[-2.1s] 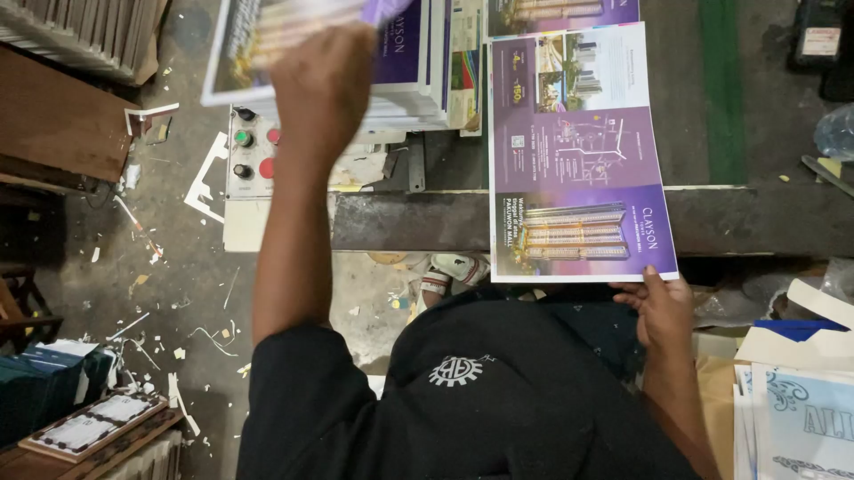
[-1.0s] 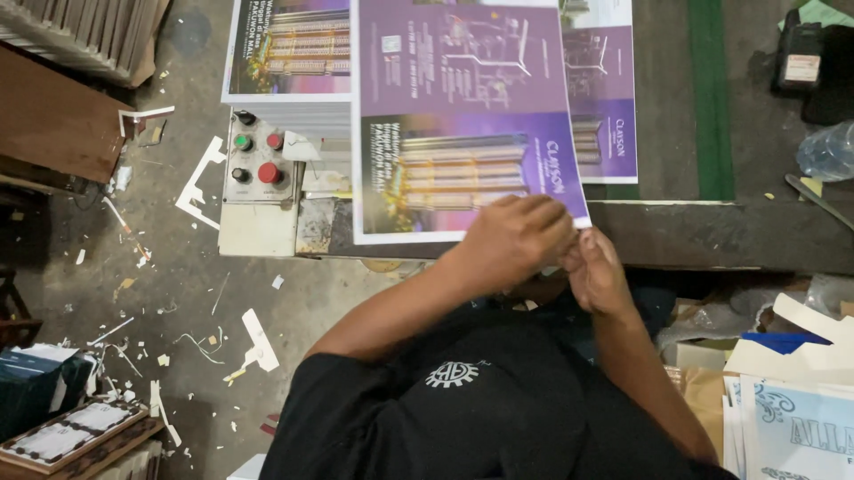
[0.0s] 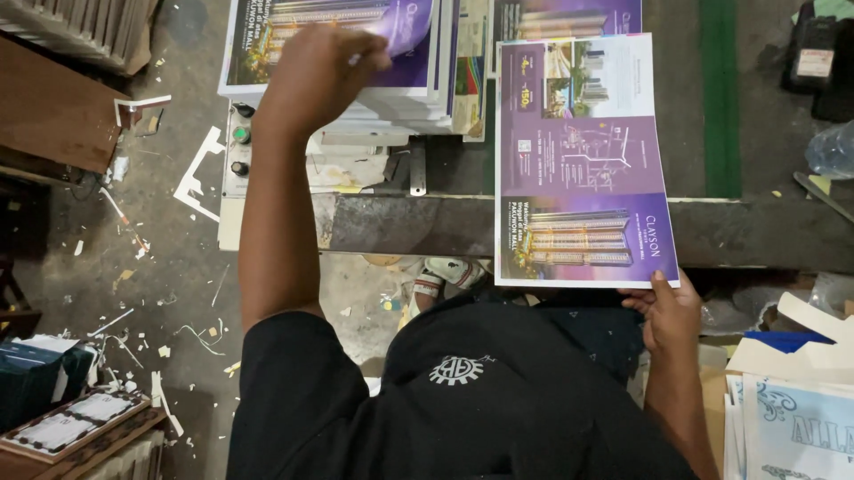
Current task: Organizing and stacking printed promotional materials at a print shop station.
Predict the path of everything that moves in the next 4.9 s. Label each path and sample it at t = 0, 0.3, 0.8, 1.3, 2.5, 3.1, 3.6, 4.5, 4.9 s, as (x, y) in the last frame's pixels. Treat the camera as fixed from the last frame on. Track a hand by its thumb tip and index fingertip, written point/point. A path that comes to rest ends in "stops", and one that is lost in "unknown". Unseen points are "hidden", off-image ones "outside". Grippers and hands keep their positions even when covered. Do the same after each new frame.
purple brochure sheet: (582, 160) (572, 160) (565, 122) (572, 56) (572, 56) hidden hidden hidden hidden
purple brochure sheet: (334, 20) (361, 33) (364, 63) (411, 98) (593, 166) (574, 125) (566, 75) (566, 75) hidden
purple brochure sheet: hidden (250, 52) (250, 52) (250, 52) (346, 26) (341, 26) (366, 25) (592, 152) (601, 162)
purple brochure sheet: hidden hidden hidden hidden hidden hidden (247, 36) (247, 36) (337, 25)
left hand: (381, 65)/(381, 59) (407, 95)/(411, 94) (448, 148)/(441, 139) (550, 234)/(546, 214) (378, 71)/(375, 51) (396, 94)/(381, 87) (429, 88)/(424, 78) (407, 135)/(366, 63) (369, 74)/(365, 81)
right hand: (656, 269)/(647, 263) (646, 273)/(637, 267) (641, 227)/(635, 218) (595, 231)/(578, 215) (659, 279)/(650, 272) (638, 232)/(633, 224) (607, 237)/(608, 219) (656, 259)/(647, 253) (654, 275)/(647, 271)

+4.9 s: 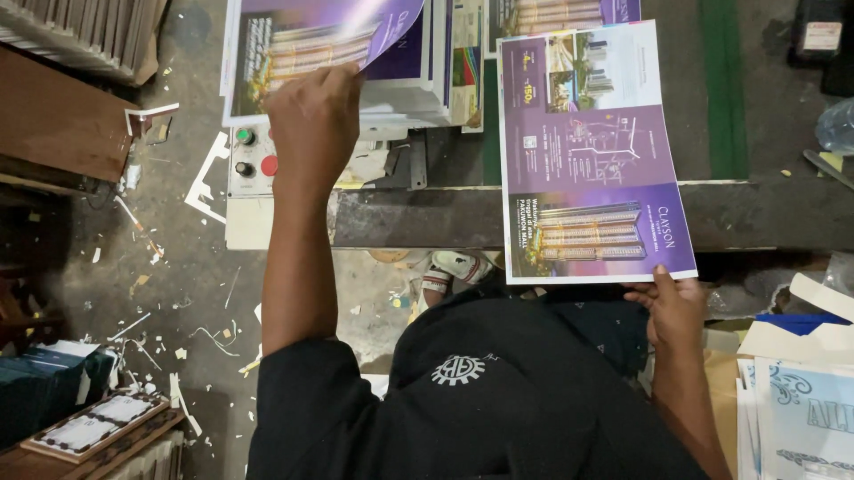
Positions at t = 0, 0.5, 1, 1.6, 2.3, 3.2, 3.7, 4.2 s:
purple brochure sheet: (591, 152) (565, 124) (517, 55) (517, 55) (517, 55) hidden hidden hidden
purple brochure sheet: (323, 24) (363, 40) (373, 54) (473, 116) (559, 165) (525, 87) outside outside
purple brochure sheet: hidden (237, 71) (237, 71) (237, 71) (237, 71) (237, 71) (237, 71) outside
left hand: (359, 72)/(355, 80) (418, 123)/(409, 119) (457, 154)/(451, 146) (453, 169)/(456, 176) (249, 173)/(230, 178) (251, 129)/(208, 118) (376, 101)/(349, 57) (358, 72)/(355, 64)
right hand: (658, 265)/(650, 262) (634, 233)/(625, 230) (636, 229)/(634, 215) (637, 220)/(631, 206) (666, 278)/(664, 272) (627, 211)/(623, 208) (630, 171)/(636, 160) (572, 195)/(570, 179)

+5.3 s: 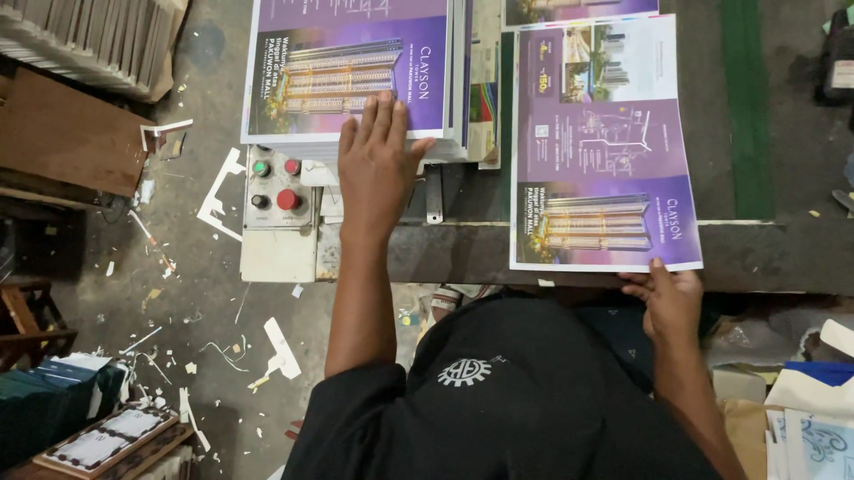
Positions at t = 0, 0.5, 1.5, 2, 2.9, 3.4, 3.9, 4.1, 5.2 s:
purple brochure sheet: (600, 144) (581, 99) (630, 44) (630, 44) hidden hidden hidden hidden hidden
purple brochure sheet: (350, 27) (345, 30) (541, 89) (603, 158) (572, 97) (572, 97) (572, 97) (572, 97) hidden
purple brochure sheet: hidden hidden (340, 25) (340, 25) (332, 38) (482, 79) (586, 133) (610, 158) (565, 99)
purple brochure sheet: hidden hidden hidden hidden hidden (326, 56) (326, 56) (326, 56) (370, 72)
left hand: (433, 138)/(393, 99) (412, 111)/(409, 102) (475, 177)/(480, 162) (393, 142)/(378, 108) (362, 90)/(356, 95) (573, 249)/(569, 220) (422, 146)/(405, 109) (408, 154)/(393, 114) (434, 155)/(428, 148)
right hand: (653, 258)/(647, 253) (636, 196)/(630, 194) (645, 223)/(639, 199) (688, 264)/(689, 243) (671, 210)/(687, 195) (590, 215)/(569, 220) (675, 244)/(669, 236) (684, 262)/(679, 255) (640, 219)/(640, 212)

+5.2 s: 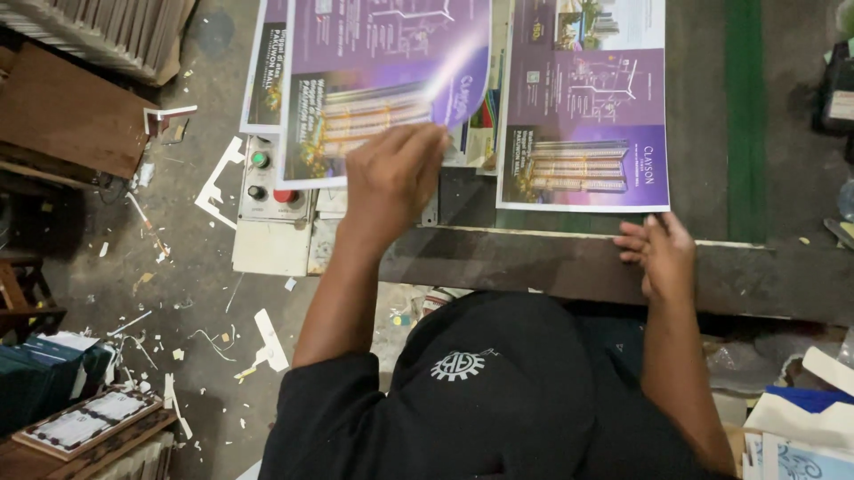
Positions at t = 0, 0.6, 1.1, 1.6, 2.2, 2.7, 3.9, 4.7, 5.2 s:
purple brochure sheet: (387, 40) (512, 74) (611, 134) (594, 149) (583, 100) (583, 100) (583, 100) hidden hidden
purple brochure sheet: (267, 47) (267, 47) (267, 47) (354, 27) (386, 45) (483, 76) (590, 151) (601, 82) (601, 82)
purple brochure sheet: hidden hidden hidden hidden (267, 58) (267, 58) (356, 36) (438, 85) (536, 111)
left hand: (446, 138)/(440, 130) (579, 252)/(573, 218) (419, 149)/(396, 100) (382, 84)/(379, 87) (426, 133)/(424, 118) (580, 249)/(575, 225) (397, 83)/(394, 90) (544, 209)/(530, 202) (511, 191)/(508, 178)
right hand: (649, 218)/(650, 211) (614, 210)/(598, 199) (689, 254)/(682, 248) (660, 269)/(653, 261) (661, 222)/(668, 212) (590, 217)/(560, 213) (656, 266)/(649, 260) (605, 228)/(599, 205) (640, 222)/(629, 208)

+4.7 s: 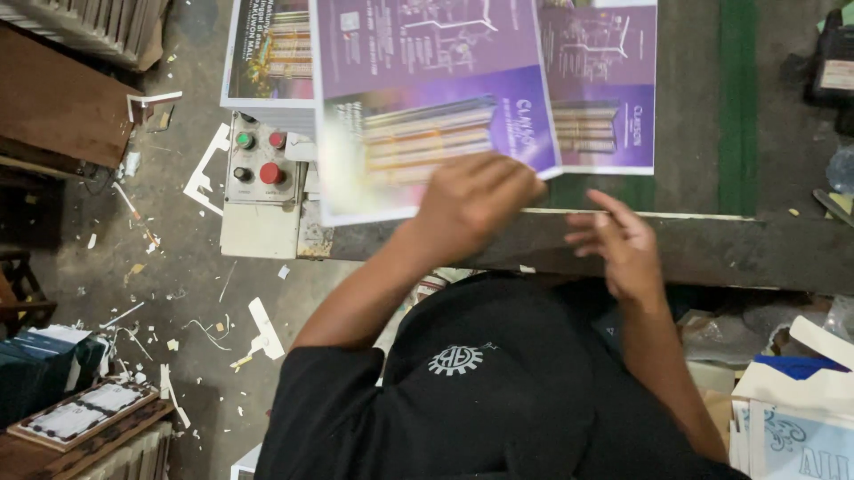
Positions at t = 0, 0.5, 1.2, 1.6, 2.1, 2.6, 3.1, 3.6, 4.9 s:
purple brochure sheet: (430, 53) (533, 85) (610, 138) (582, 117) (599, 21) (599, 21) (599, 21) (599, 21) hidden
purple brochure sheet: (270, 33) (270, 33) (342, 16) (358, 29) (391, 44) (484, 61) (600, 120) (587, 138) (630, 37)
purple brochure sheet: hidden hidden hidden (247, 40) (247, 40) (247, 40) (247, 40) (340, 19) (488, 67)
left hand: (540, 193)/(526, 186) (507, 176)/(504, 162) (400, 97)/(392, 61) (410, 79)/(407, 88) (476, 150)/(467, 144) (570, 245)/(554, 223) (415, 113)/(386, 62) (396, 81)/(386, 60) (571, 251)/(552, 232)
right hand: (602, 213)/(595, 190) (637, 206)/(626, 192) (682, 257)/(674, 250) (646, 237)/(641, 229) (648, 219)/(659, 205) (599, 195)/(577, 188) (668, 236)/(662, 227) (654, 254)/(646, 247) (596, 202)/(575, 193)

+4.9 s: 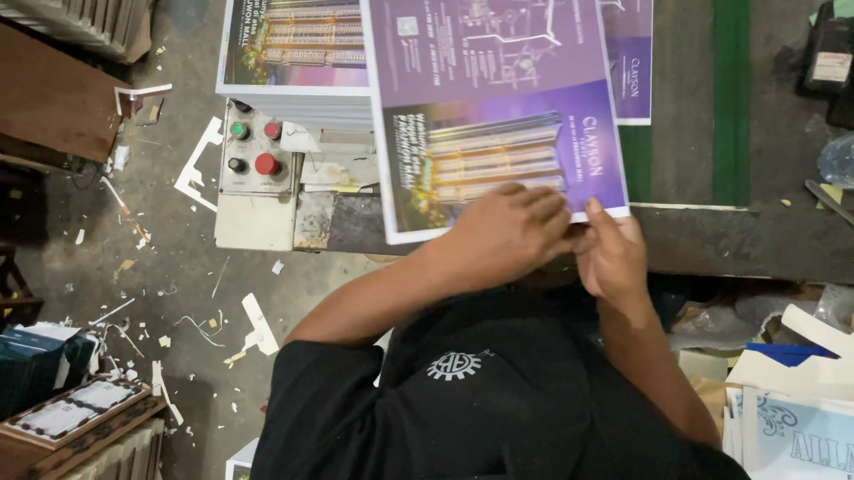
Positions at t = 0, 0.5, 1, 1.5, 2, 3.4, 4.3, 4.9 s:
purple brochure sheet: (491, 60) (598, 124) (592, 138) (582, 82) (615, 42) hidden hidden hidden
purple brochure sheet: (296, 24) (296, 24) (347, 9) (330, 26) (464, 64) (586, 116) (626, 30) hidden
purple brochure sheet: hidden hidden hidden hidden (288, 20) (347, 13) (486, 63) (601, 129)
left hand: (572, 247)/(553, 228) (418, 101)/(398, 50) (386, 46)/(385, 40) (389, 36)/(382, 40) (550, 237)/(556, 209) (402, 35)/(395, 47) (576, 240)/(575, 219) (422, 66)/(403, 27)
right hand: (596, 199)/(574, 189) (674, 242)/(665, 240) (656, 257)/(650, 252) (651, 193)/(644, 188) (586, 218)/(563, 197) (636, 234)/(630, 228) (595, 215)/(567, 203) (684, 249)/(677, 240)

